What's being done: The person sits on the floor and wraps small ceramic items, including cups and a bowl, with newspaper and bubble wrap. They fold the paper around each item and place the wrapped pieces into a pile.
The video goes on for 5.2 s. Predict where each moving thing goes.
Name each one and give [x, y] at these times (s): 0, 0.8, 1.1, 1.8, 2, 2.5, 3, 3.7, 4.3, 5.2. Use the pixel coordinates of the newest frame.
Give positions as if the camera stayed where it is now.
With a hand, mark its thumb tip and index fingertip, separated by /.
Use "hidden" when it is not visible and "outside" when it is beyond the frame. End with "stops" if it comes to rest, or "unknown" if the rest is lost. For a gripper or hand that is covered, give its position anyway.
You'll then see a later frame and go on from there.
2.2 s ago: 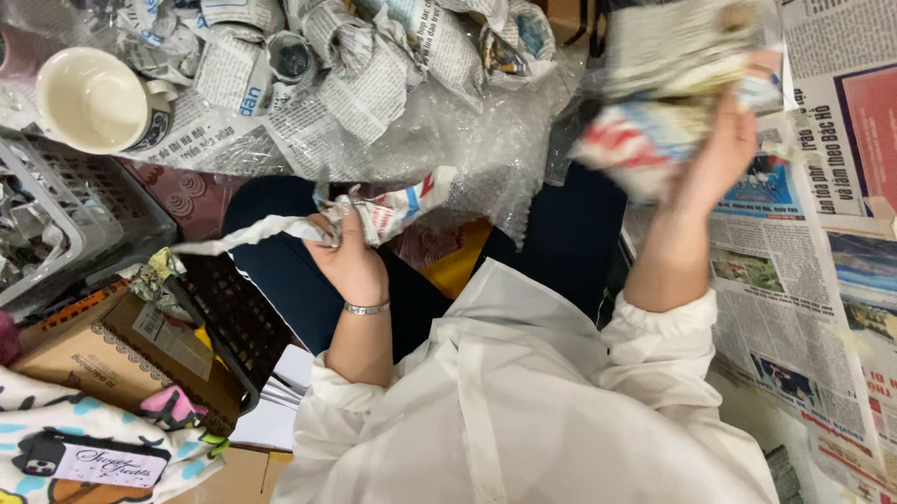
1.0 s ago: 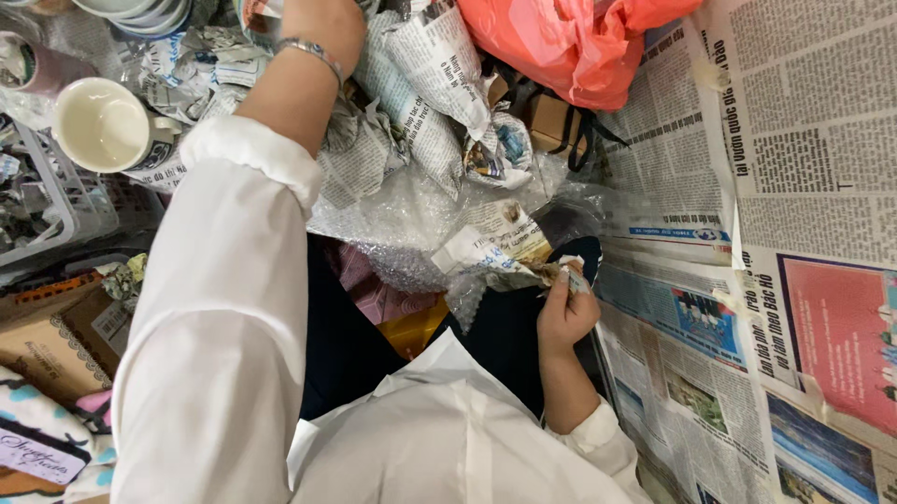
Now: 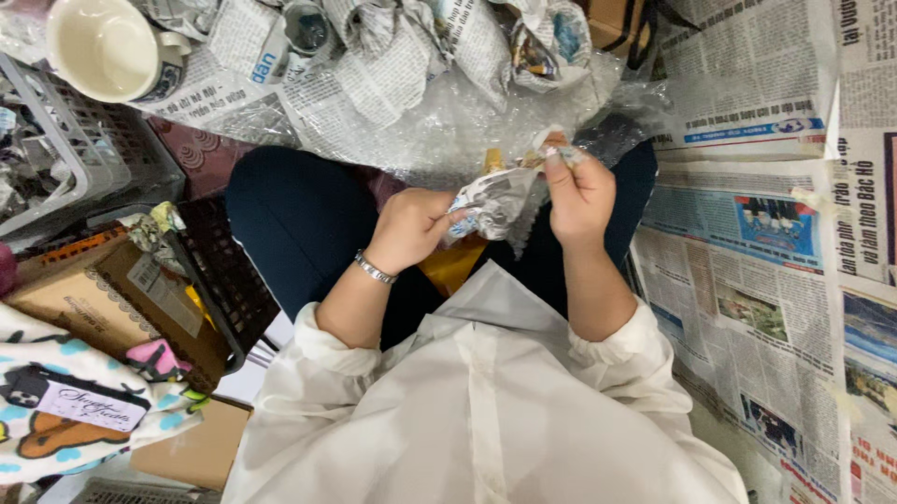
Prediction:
torn newspaper strip with blue headline: [502, 196] [452, 160] [396, 137] [474, 165] [500, 193] [514, 185] [506, 169] [499, 140] [374, 120] outside
left hand: [467, 213]/[452, 216] [435, 176]/[435, 177] [382, 165]/[394, 150] [434, 187]/[432, 181] [432, 195]/[419, 194] [396, 173]/[387, 167] [380, 154]/[381, 153] [393, 158]/[389, 137] [369, 148]/[373, 128] [345, 129]/[353, 92]
right hand: [551, 156]/[544, 149] [505, 58]/[519, 13] [431, 163]/[439, 104] [530, 164]/[532, 148] [573, 185]/[572, 170] [621, 179]/[621, 165] [615, 169]/[617, 158] [601, 160]/[598, 151] [402, 178]/[381, 134] outside

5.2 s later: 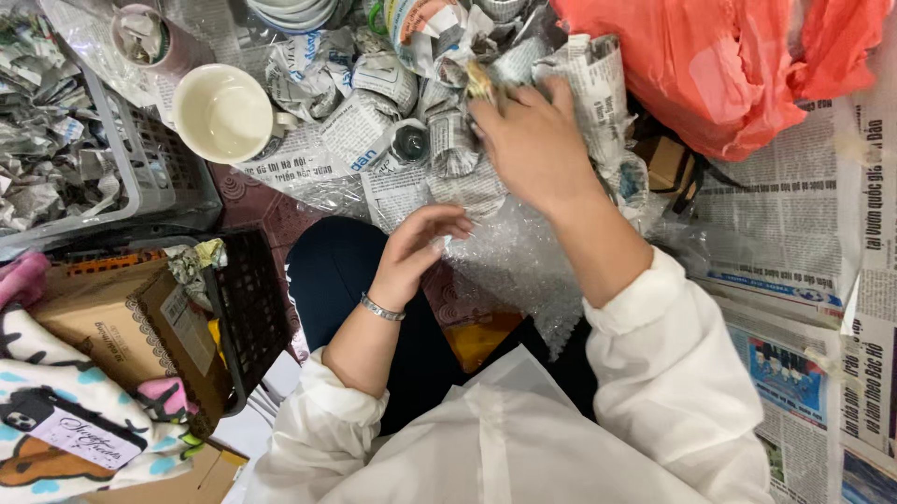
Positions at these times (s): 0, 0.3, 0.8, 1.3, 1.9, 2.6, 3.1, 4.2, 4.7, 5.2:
large newspaper sheet with light blue panel: hidden hidden hidden outside [547, 96] [610, 108] [543, 136] [508, 139] [508, 117] [520, 98]
left hand: [447, 244]/[457, 208] [453, 196]/[421, 152] [473, 175]/[441, 124] [450, 169]/[424, 135] [500, 175]/[436, 75] [533, 181]/[493, 95] [459, 155]/[465, 134] [420, 142]/[405, 92] [401, 144]/[411, 97] outside
right hand: [493, 132]/[482, 107] [493, 101]/[467, 64] [464, 83]/[463, 56] outside [534, 202]/[538, 198] [592, 155]/[625, 112] [632, 155]/[622, 133] [601, 145]/[652, 114] [592, 153]/[593, 114] [627, 124]/[619, 107]

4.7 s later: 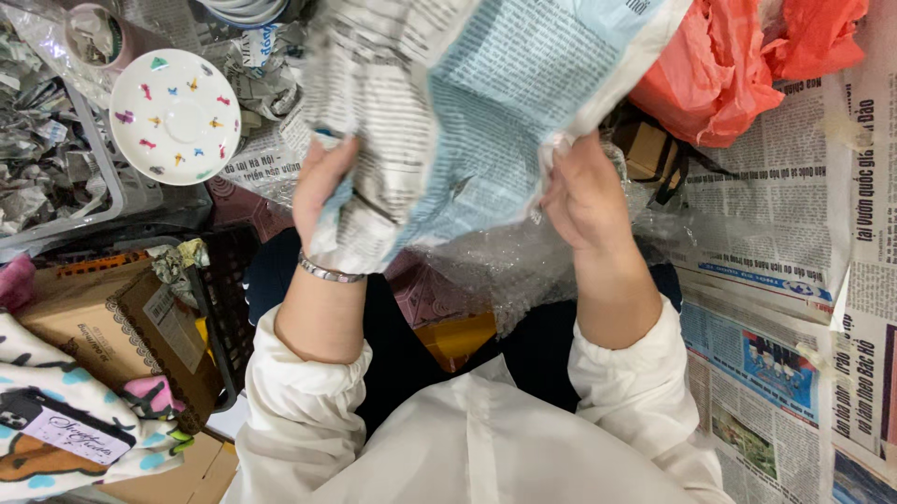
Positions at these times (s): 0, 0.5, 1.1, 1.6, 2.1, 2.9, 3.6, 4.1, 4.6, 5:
large newspaper sheet with light blue panel: [462, 112] [478, 90] [587, 107] [594, 247] [598, 341] [561, 378] [567, 401] [576, 417] [562, 408] [571, 423]
scalloped white bowl with blue rim: outside outside outside [573, 403] [591, 464] [579, 398] [566, 411] [571, 418] [570, 407] [569, 398]
left hand: [348, 148]/[358, 97] outside outside [533, 476]/[513, 428] [561, 471]/[576, 482] [535, 411]/[555, 403] [517, 395]/[563, 371] [542, 418]/[587, 396] [590, 476]/[619, 433] outside/[652, 437]
right hand: [555, 145]/[558, 103] [591, 112]/[583, 94] [572, 173]/[572, 156] [605, 400]/[614, 380] [618, 394]/[607, 366] [609, 439]/[614, 421] [620, 461]/[596, 440] [615, 455]/[595, 440] [605, 448]/[599, 433] [600, 430]/[589, 419]

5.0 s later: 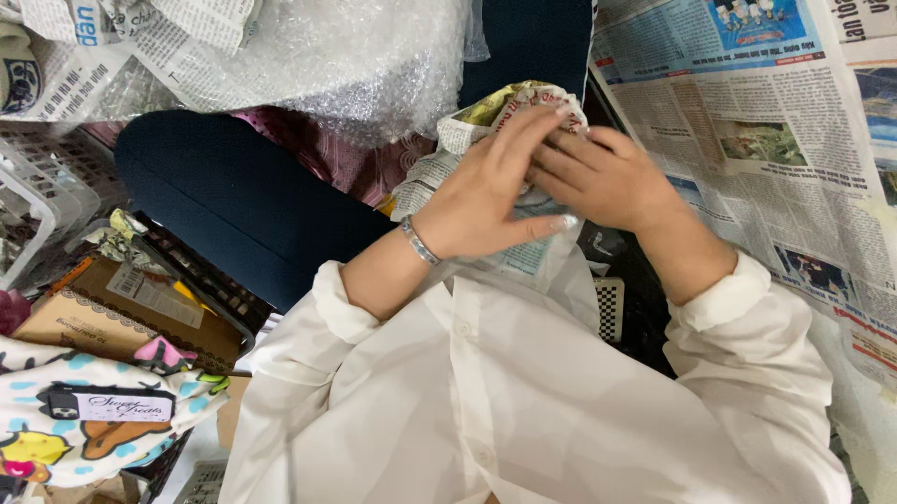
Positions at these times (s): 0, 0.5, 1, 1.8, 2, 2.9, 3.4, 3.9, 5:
large newspaper sheet with light blue panel: [498, 168] [487, 159] [497, 139] [478, 143] [482, 142] [533, 130] [507, 128] [489, 123] [552, 124]
scalloped white bowl with blue rim: [503, 156] [496, 144] [494, 143] [490, 142] [489, 142] hidden hidden hidden hidden
left hand: [565, 227]/[563, 116] [495, 253]/[522, 229] [522, 249]/[536, 222] [527, 260]/[536, 244] [523, 239]/[535, 222] [521, 132]/[519, 113] [410, 116]/[395, 76] [486, 194]/[460, 144] [539, 166]/[539, 74]
right hand: [550, 173]/[533, 167] [550, 166]/[528, 157] [524, 177]/[523, 147] [506, 194]/[508, 153] [518, 183]/[511, 159] [509, 198]/[515, 188] [493, 182]/[540, 186] [500, 176]/[539, 180] [517, 186]/[522, 156]

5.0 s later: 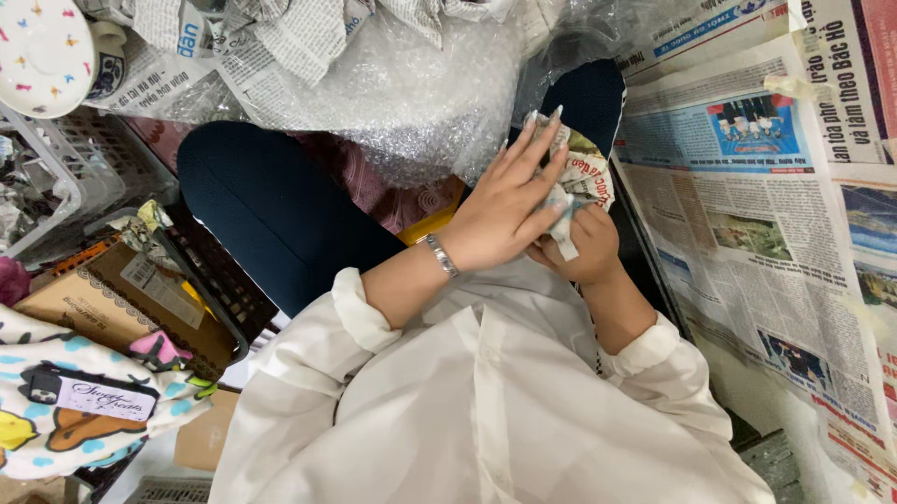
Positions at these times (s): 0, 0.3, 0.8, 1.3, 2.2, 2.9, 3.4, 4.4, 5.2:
large newspaper sheet with light blue panel: [572, 182] [572, 172] [540, 167] outside outside outside outside outside outside
left hand: [555, 216]/[570, 139] [529, 187]/[534, 101] [478, 137]/[494, 98] outside outside outside outside outside outside
right hand: [531, 230]/[540, 204] [522, 229]/[548, 210] [530, 223]/[540, 204] outside outside outside outside outside outside

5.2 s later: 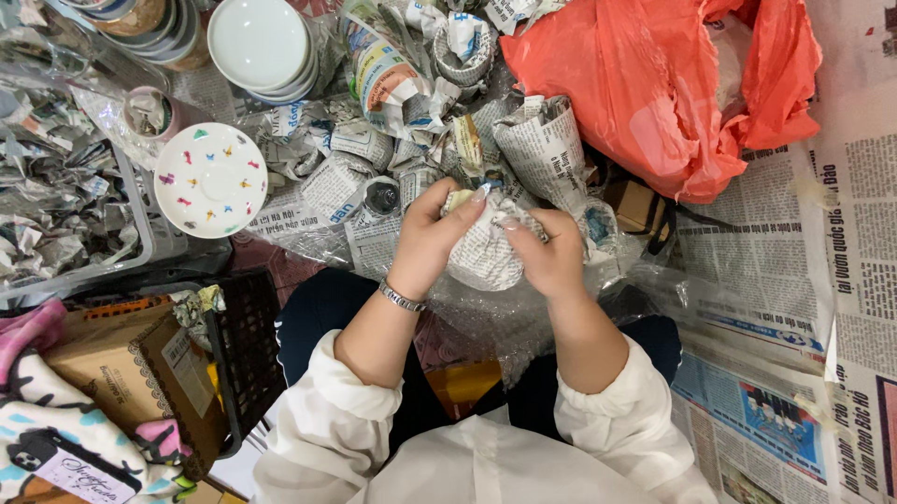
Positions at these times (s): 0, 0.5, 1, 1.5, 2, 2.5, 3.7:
large newspaper sheet with light blue panel: [486, 242] [484, 258] [475, 247] outside outside outside outside
left hand: [479, 201]/[469, 213] [475, 207]/[453, 231] [454, 196]/[451, 220] [300, 147]/[300, 95] [325, 114]/[355, 94] [347, 104]/[382, 98] [488, 203]/[494, 170]
right hand: [506, 226]/[503, 228] [505, 240]/[518, 257] [490, 233]/[503, 243] outside outside [398, 11]/outside [480, 259]/[486, 228]

